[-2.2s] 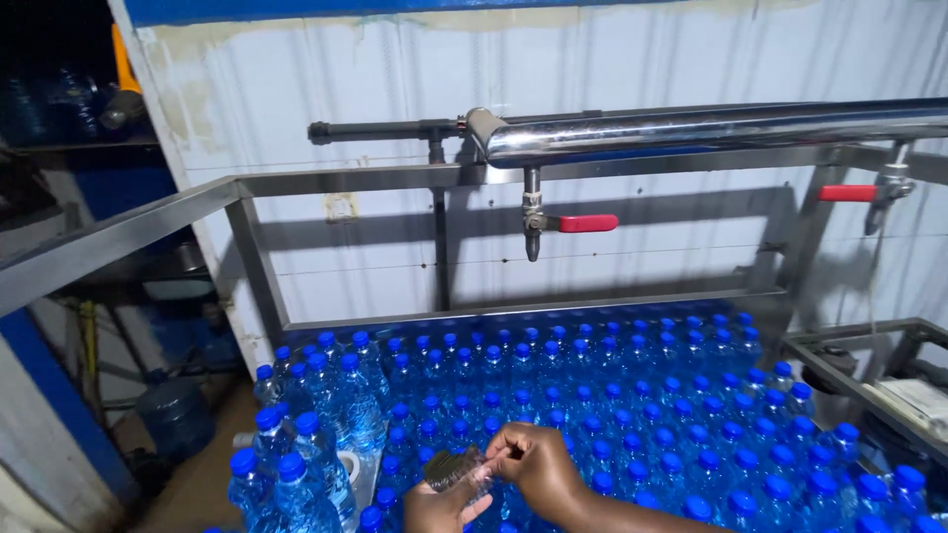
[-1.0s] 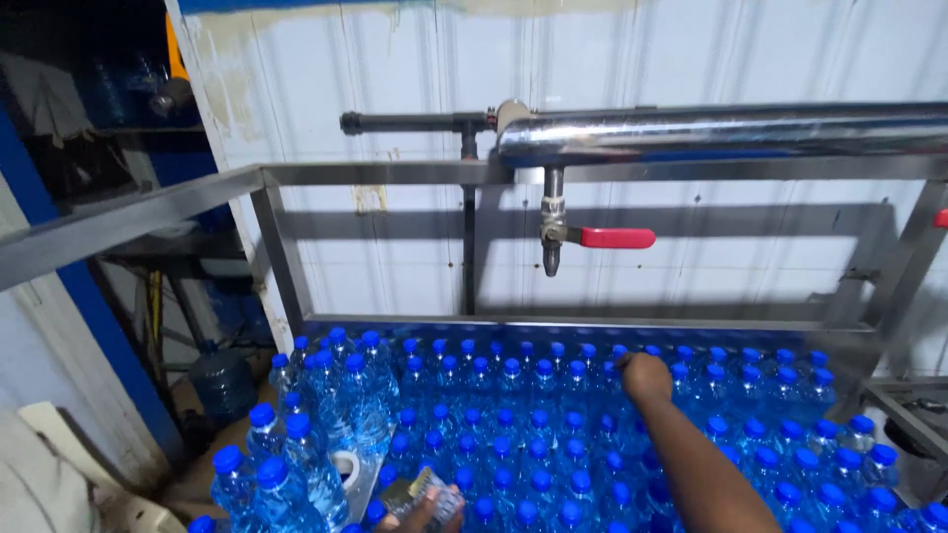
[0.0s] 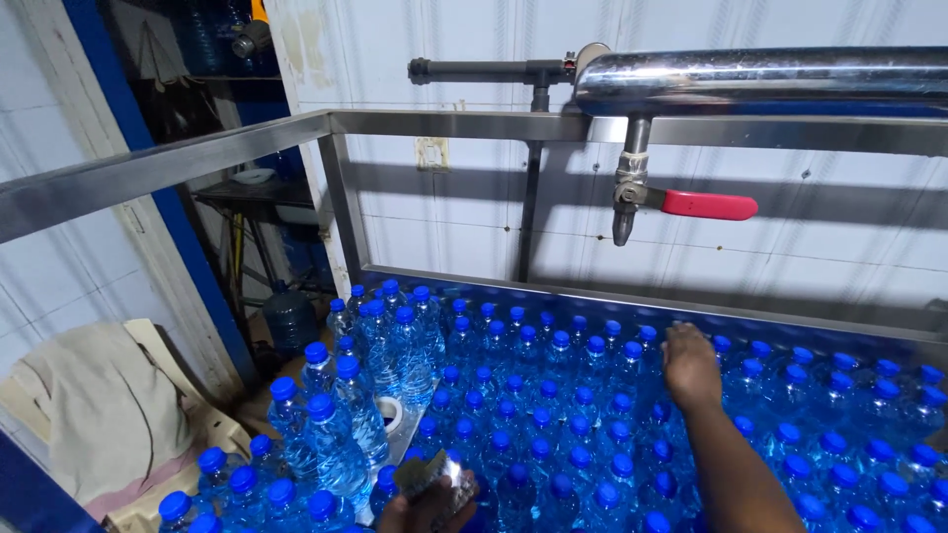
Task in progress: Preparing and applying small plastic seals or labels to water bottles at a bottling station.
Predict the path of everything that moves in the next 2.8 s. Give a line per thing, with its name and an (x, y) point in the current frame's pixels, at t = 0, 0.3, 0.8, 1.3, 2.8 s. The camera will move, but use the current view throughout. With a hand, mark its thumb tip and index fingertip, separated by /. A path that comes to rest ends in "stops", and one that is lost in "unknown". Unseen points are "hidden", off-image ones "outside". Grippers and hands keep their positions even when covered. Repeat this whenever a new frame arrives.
stack of clear plastic seals: (434, 480) (432, 467) (439, 451) (450, 455) (413, 490)
left hand: (448, 472)/(442, 467) (449, 457)/(444, 457) (461, 442)/(456, 447) (473, 449)/(467, 447) (436, 473)/(446, 475)
right hand: (662, 342)/(667, 325) (686, 368)/(662, 327) (489, 434)/(486, 416) (483, 434)/(475, 441) (645, 323)/(659, 317)

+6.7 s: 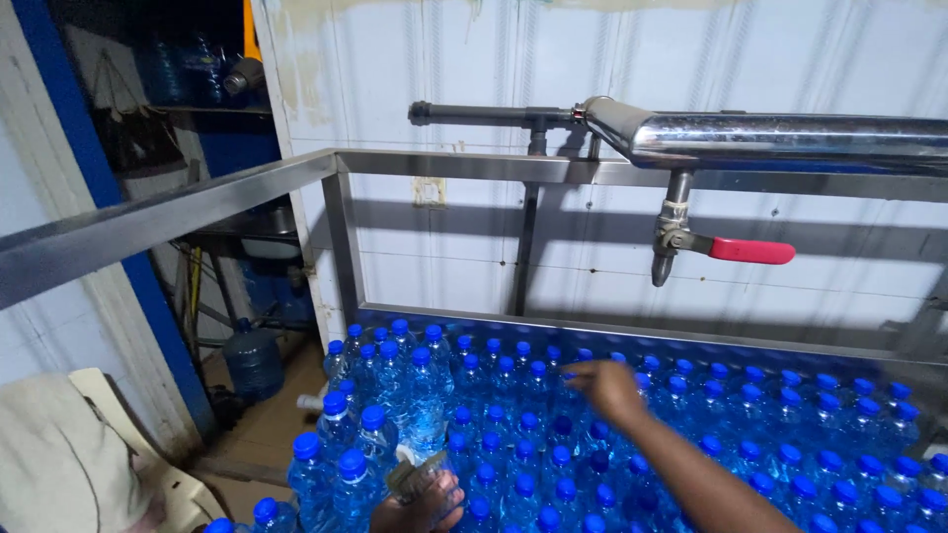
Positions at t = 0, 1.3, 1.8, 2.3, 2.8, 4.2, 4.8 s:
stack of clear plastic seals: (419, 478) (414, 490) (416, 496) (413, 504) (423, 500) (407, 517) (419, 506)
left hand: (446, 468)/(451, 481) (433, 486)/(441, 494) (432, 499)/(427, 494) (434, 501)/(430, 495) (444, 488)/(442, 484) (436, 509)/(438, 509) (456, 498)/(444, 480)
right hand: (574, 381)/(560, 370) (663, 402)/(634, 360) (646, 383)/(641, 353) (663, 399)/(639, 365) (523, 420)/(513, 413) (601, 367)/(603, 368) (513, 413)/(503, 400)

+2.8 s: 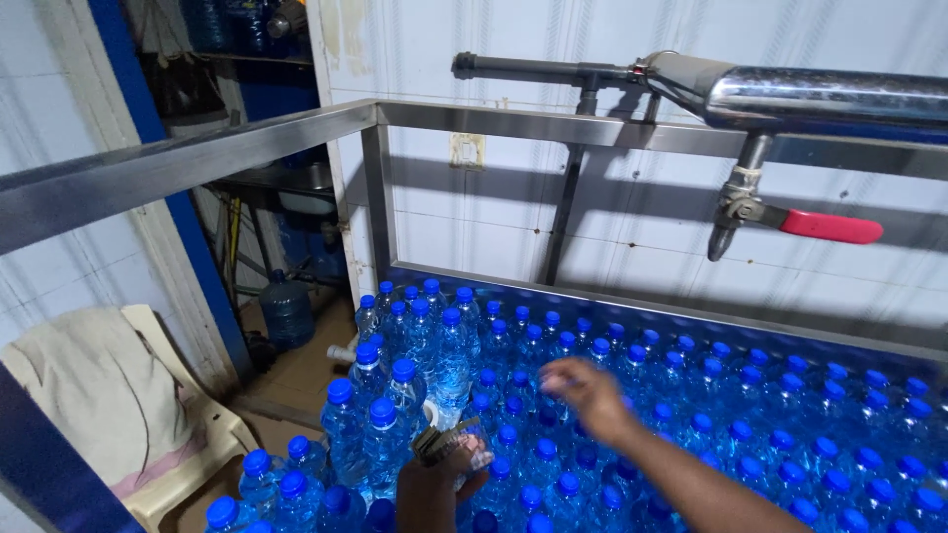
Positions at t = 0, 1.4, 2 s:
stack of clear plastic seals: (450, 446) (434, 460) (446, 450)
left hand: (470, 436)/(468, 433) (461, 455)/(462, 456) (481, 446)/(470, 430)
right hand: (549, 382)/(540, 374) (630, 340)/(632, 340) (541, 375)/(531, 361)

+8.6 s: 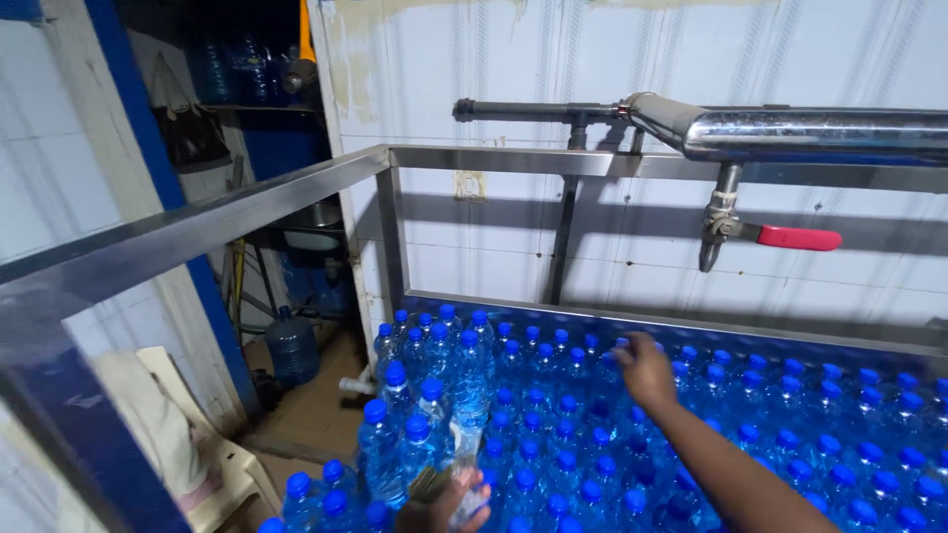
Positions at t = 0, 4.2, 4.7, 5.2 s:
stack of clear plastic seals: (446, 487) hidden hidden (434, 459)
right hand: (617, 350)/(623, 336) (578, 337)/(572, 340) (583, 361)/(563, 333) (465, 463)/(455, 426)

